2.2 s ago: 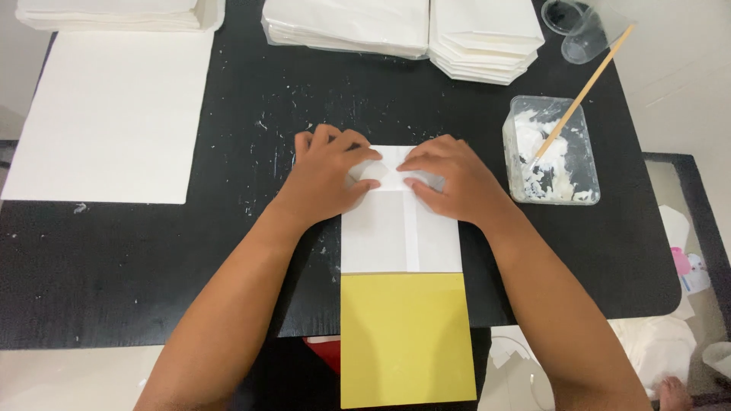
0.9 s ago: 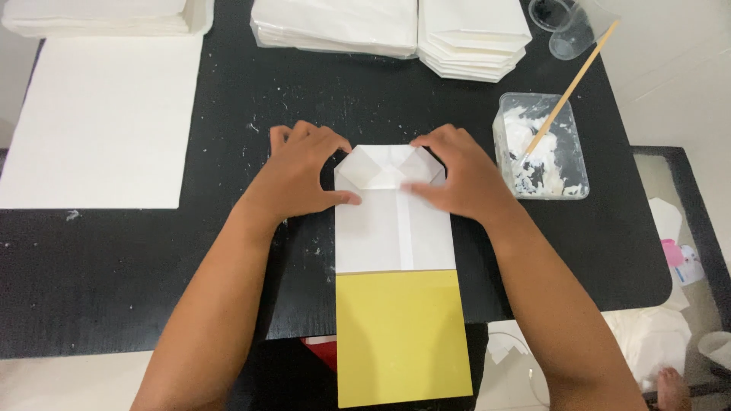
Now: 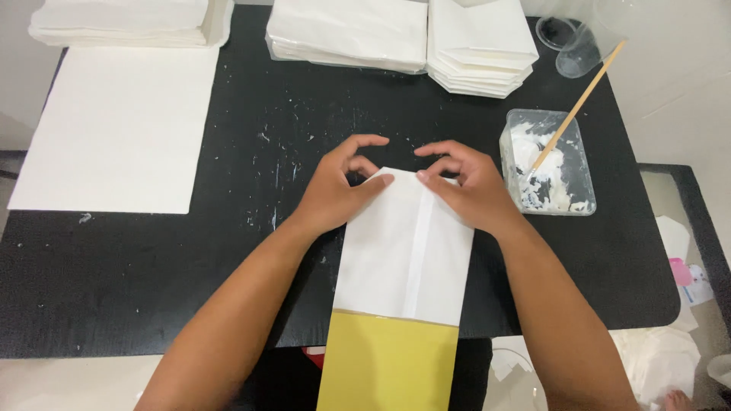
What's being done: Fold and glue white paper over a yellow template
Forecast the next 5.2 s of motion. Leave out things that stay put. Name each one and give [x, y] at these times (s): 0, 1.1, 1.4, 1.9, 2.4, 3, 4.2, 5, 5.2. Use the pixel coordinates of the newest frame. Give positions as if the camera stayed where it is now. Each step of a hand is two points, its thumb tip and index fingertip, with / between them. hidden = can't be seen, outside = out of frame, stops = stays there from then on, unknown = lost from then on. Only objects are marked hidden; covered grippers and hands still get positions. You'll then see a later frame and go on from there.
yellow cardboard template: [394, 322] [365, 127] [346, 114] [265, 28] [235, 11] [246, 22] [403, 105] [368, 211] [366, 217]
folded white paper bag: [403, 245] [481, 109] [556, 89] [637, 67] [514, 16] [492, 11] [492, 27] stops
left hand: [388, 183]/[388, 141] [278, 115]/[272, 89] [222, 101]/[209, 76] [140, 74]/[176, 44] [115, 77]/[142, 54] [138, 84]/[163, 72] [161, 117]/[271, 82] [154, 217]/[155, 193] [136, 208]/[157, 186]
right hand: [423, 176]/[420, 156] [564, 112]/[564, 123] [630, 100]/[630, 122] [671, 126]/[722, 109] [572, 77]/outside [507, 45]/[512, 36] [446, 111]/[436, 101] [396, 172]/[431, 209] [403, 161]/[424, 192]

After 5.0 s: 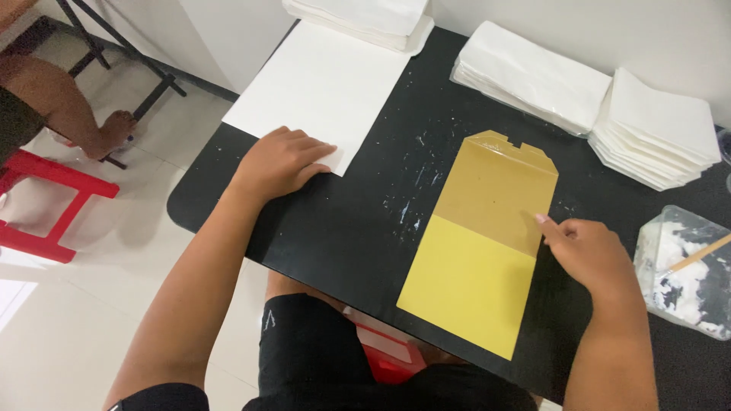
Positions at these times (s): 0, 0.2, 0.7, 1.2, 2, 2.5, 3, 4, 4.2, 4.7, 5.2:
white paper sheet: [320, 96] [318, 95] [317, 90] [309, 80] [291, 64] [275, 57] [326, 70] [508, 166] [514, 172] [593, 162] [716, 151]
left hand: [327, 168]/[333, 151] [320, 156]/[343, 146] [322, 116]/[322, 107] [319, 147]/[334, 136] [293, 108]/[315, 100] [236, 81]/[267, 76] [260, 91]/[261, 93] [418, 95]/[423, 98] [430, 97]/[436, 100] [470, 112]/[476, 104] [483, 165]/[485, 149]
right hand: [538, 214]/[557, 260] [546, 207]/[553, 242] [551, 193]/[551, 218] [401, 71]/[406, 46] [409, 45]/[401, 53] [374, 62]/[367, 41] [441, 98]/[439, 94] [591, 196]/[615, 185] [564, 196]/[578, 194] [641, 190]/[646, 180] outside

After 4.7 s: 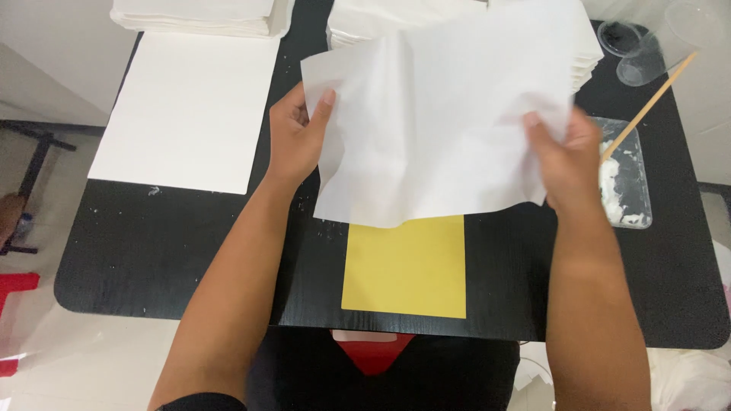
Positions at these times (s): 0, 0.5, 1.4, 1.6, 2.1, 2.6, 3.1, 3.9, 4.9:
yellow cardboard template: [407, 235] [408, 204] [272, 123] [243, 138] [343, 174] [366, 194] [388, 211] [391, 214] [393, 212]
white paper sheet: [440, 120] [546, 70] [454, 129] [416, 142] [418, 154] [388, 147] stops
left hand: [330, 92]/[339, 80] [382, 136]/[380, 119] [146, 55]/[162, 52] [151, 60]/[163, 40] [255, 62]/[267, 75] [314, 81]/[322, 83] [370, 118]/[368, 115] [373, 123]/[368, 130] [377, 123]/[377, 127]
right hand: [529, 116]/[532, 104] [616, 92]/[630, 67] [504, 129]/[512, 110] [490, 139]/[505, 124] [460, 160]/[477, 112] [458, 156]/[475, 124] [454, 153]/[459, 123] [443, 155]/[459, 130] [444, 154]/[459, 129]

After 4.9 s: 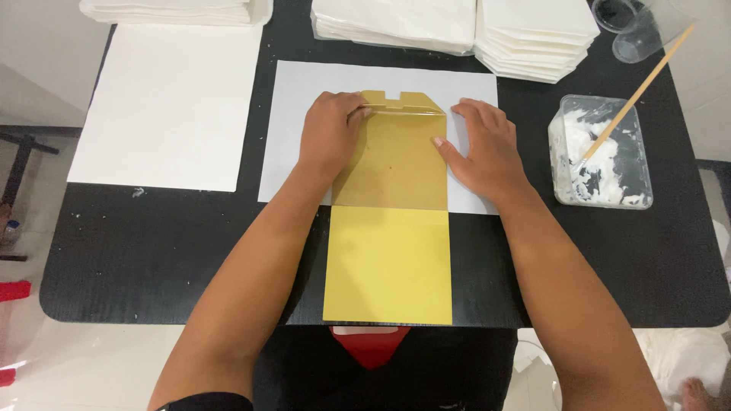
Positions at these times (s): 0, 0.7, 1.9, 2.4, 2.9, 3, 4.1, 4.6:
white paper sheet: [382, 136] [382, 136] [382, 136] [382, 136] [382, 136] [382, 136] [384, 133] [365, 133]
left hand: [368, 111]/[368, 115] [369, 111]/[369, 113] [418, 190]/[410, 127] [415, 192]/[410, 126] [416, 194]/[410, 126] [415, 195]/[409, 126] [407, 178]/[398, 114] [390, 170]/[390, 120]
right hand: [440, 140]/[454, 113] [440, 141]/[454, 112] [443, 136]/[454, 110] [440, 139]/[454, 111] [441, 136]/[454, 109] [450, 130]/[463, 104] [491, 131]/[504, 88] [465, 115]/[471, 74]

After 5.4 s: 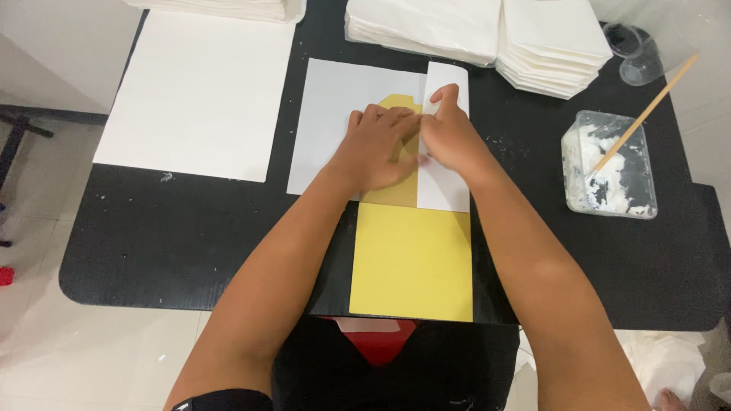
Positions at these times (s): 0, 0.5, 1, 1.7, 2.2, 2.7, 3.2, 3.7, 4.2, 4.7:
left hand: [418, 162]/[422, 122] [428, 185]/[425, 131] [433, 190]/[461, 159] [473, 116]/[470, 82] [479, 138]/[470, 108] [458, 186]/[475, 158] [432, 192]/[429, 169] [429, 192]/[428, 168] [353, 129]/[315, 90] [355, 122]/[304, 68]
right hand: [433, 125]/[435, 105] [442, 225]/[458, 179] [444, 230]/[461, 199] [447, 232]/[463, 196] [447, 232]/[462, 200] [446, 232]/[461, 199] [442, 229]/[456, 200] [432, 133]/[435, 105] stops

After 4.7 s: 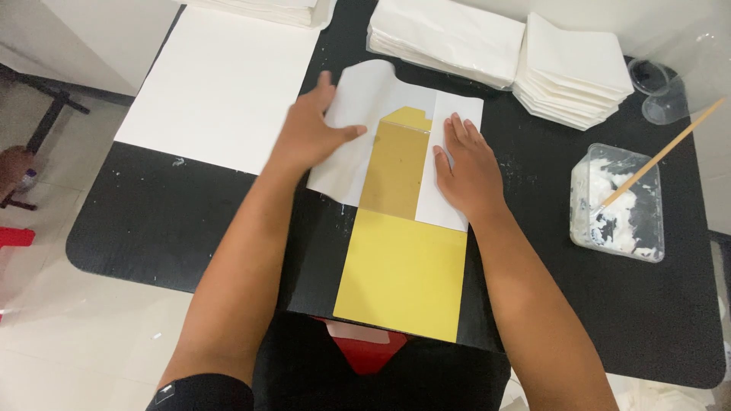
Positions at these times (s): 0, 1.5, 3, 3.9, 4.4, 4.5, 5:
white paper sheet: [397, 145] [425, 151] [417, 150] stops
left hand: [363, 130]/[321, 73] [423, 183]/[427, 169] [438, 187]/[419, 166] [432, 188]/[428, 152] [433, 186]/[430, 148] [430, 186]/[429, 147] [408, 188]/[418, 157]
right hand: [438, 150]/[448, 121] [445, 148]/[446, 123] [372, 109]/[384, 91] [396, 86]/[411, 67] [422, 106]/[431, 89] [421, 102]/[433, 87] [385, 336]/[392, 278]

